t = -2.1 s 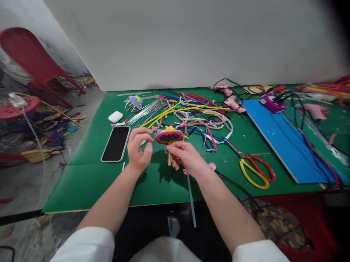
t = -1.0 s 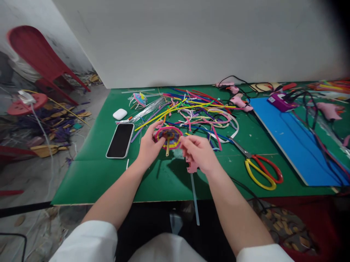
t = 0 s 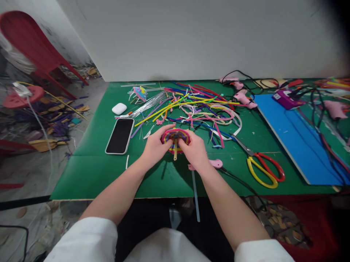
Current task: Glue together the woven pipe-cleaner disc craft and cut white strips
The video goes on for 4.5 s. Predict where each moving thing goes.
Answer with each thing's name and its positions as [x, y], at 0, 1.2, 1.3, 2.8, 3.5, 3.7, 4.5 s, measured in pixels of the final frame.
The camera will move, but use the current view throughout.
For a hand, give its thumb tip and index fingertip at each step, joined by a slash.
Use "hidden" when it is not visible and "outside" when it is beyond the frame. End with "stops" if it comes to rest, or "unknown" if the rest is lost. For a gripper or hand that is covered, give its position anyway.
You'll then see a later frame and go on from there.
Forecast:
woven pipe-cleaner disc on a stick: [176, 138] [175, 139] [175, 137] [169, 132] stops
left hand: [170, 141]/[175, 126] [167, 140]/[174, 124] [167, 139]/[173, 123] [162, 137]/[167, 124] stops
right hand: [180, 139]/[176, 132] [180, 138]/[175, 132] [180, 138]/[175, 130] [172, 143]/[177, 151] stops

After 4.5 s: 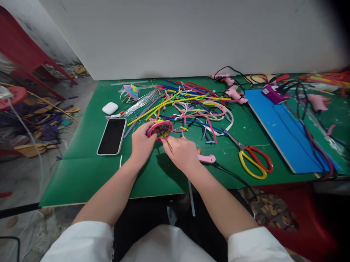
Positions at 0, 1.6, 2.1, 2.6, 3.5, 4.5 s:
left hand: [154, 134]/[158, 122] [153, 133]/[158, 123] [155, 129]/[154, 120] [156, 132]/[153, 114] [159, 136]/[158, 119] [159, 135]/[155, 120]
right hand: [164, 140]/[170, 147] [160, 148]/[171, 146] unknown

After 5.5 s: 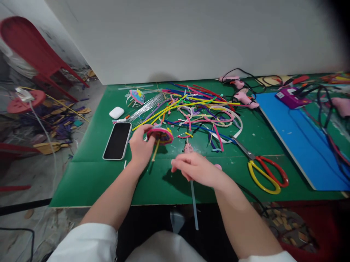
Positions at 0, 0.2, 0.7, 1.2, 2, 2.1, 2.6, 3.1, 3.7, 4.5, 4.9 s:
woven pipe-cleaner disc on a stick: [160, 135] [155, 129] [150, 120] stops
long white strip: [240, 131] [240, 131] [240, 131] [241, 128] [225, 118] [231, 117] [260, 120] [183, 145] [201, 123] [185, 122] [179, 131]
left hand: [152, 135]/[153, 127] [146, 133]/[148, 127] [132, 125]/[132, 119] [144, 128]/[144, 122] [146, 129]/[149, 125] [146, 129]/[149, 125] [176, 144]/[179, 138] [177, 151]/[181, 147] [184, 157]/[190, 148] [168, 157]/[168, 129] [141, 120]/[144, 117]
right hand: [172, 160]/[174, 173] [175, 168]/[177, 178] [188, 149]/[191, 158] [219, 137]/[219, 136] [234, 122]/[235, 124] [240, 121]/[240, 123] [250, 128]/[241, 130] [188, 144]/[185, 147] [208, 134]/[208, 118] [196, 162]/[194, 147] [176, 150]/[175, 152]

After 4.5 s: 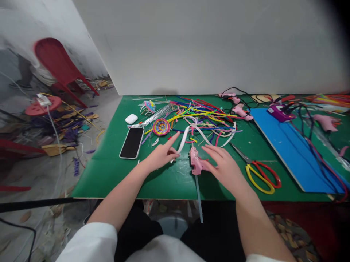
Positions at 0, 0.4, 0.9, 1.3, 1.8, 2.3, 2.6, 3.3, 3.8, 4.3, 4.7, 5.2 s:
woven pipe-cleaner disc on a stick: [161, 128] [161, 128] [162, 128] [159, 126] [153, 127] [159, 135] [161, 138] [167, 135] [182, 145] [187, 152] stops
long white strip: [193, 127] [188, 134] [210, 130] [207, 131] [210, 133] [214, 139] [225, 143] [202, 135] [197, 145] [196, 145] stops
left hand: [178, 156]/[179, 133] [158, 125]/[159, 123] [164, 125]/[159, 130] [161, 135]/[163, 137] [156, 140]/[161, 141] [161, 145]/[161, 144] [163, 147]/[161, 141] [167, 146]/[167, 148] [180, 155]/[180, 158] [183, 159]/[181, 165] stops
right hand: [202, 160]/[200, 148] [185, 150]/[184, 152] [194, 148]/[189, 148] [194, 149]/[190, 146] [199, 148]/[196, 142] [192, 154]/[189, 153] [193, 154]/[192, 156] [198, 155]/[192, 154] [202, 162]/[199, 156] [201, 164]/[197, 155] [199, 164]/[195, 154] [198, 165]/[193, 155]

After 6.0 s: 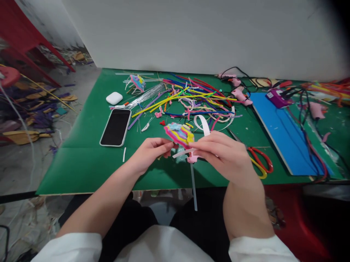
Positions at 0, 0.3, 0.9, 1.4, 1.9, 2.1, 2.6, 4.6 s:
woven pipe-cleaner disc on a stick: [179, 135] [176, 133] [156, 116] stops
long white strip: [204, 125] [204, 124] [201, 121] [204, 119] [199, 121] [206, 115] [200, 117] [174, 136]
scissors with red and yellow handles: [254, 157] [254, 157] [254, 157] [254, 157] [254, 157] [254, 157] [254, 157] [228, 191]
left hand: [174, 144]/[175, 148] [172, 142]/[172, 147] [154, 124]/[155, 125] [152, 119]/[154, 122] [153, 122]/[155, 122] [149, 124]/[150, 120] [182, 149]/[177, 141] [167, 170]/[177, 145]
right hand: [197, 152]/[187, 147] [198, 150]/[190, 150] [206, 139]/[203, 142] [210, 139]/[205, 142] [205, 137]/[201, 140] [201, 137]/[196, 140] [183, 145]/[178, 146] [224, 205]/[215, 180]

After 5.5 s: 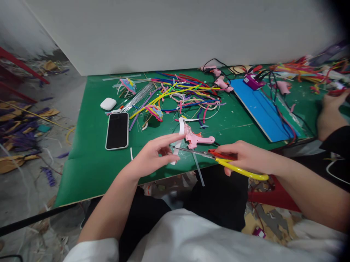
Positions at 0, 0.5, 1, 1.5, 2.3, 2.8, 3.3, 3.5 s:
long white strip: [182, 126] [181, 125] [182, 125] [180, 126] [176, 124] [189, 120] stops
scissors with red and yellow handles: [221, 159] [220, 159] [220, 159] [221, 159] [195, 119] [214, 121] [212, 122] [209, 125]
short white strip piece: hidden hidden hidden hidden [172, 153] [150, 124] [154, 121] [157, 125]
left hand: [180, 160]/[187, 136] [179, 159]/[187, 135] [180, 159]/[186, 134] [180, 160]/[184, 132] [177, 158]/[182, 136] [154, 124]/[147, 116] [156, 124]/[149, 118] [161, 128]/[155, 124]
right hand: [221, 165]/[213, 164] [219, 165]/[213, 165] [220, 165]/[215, 166] [220, 165]/[220, 168] [178, 132]/[187, 130] [192, 129]/[202, 129] [192, 132]/[201, 132] [190, 132]/[199, 132]

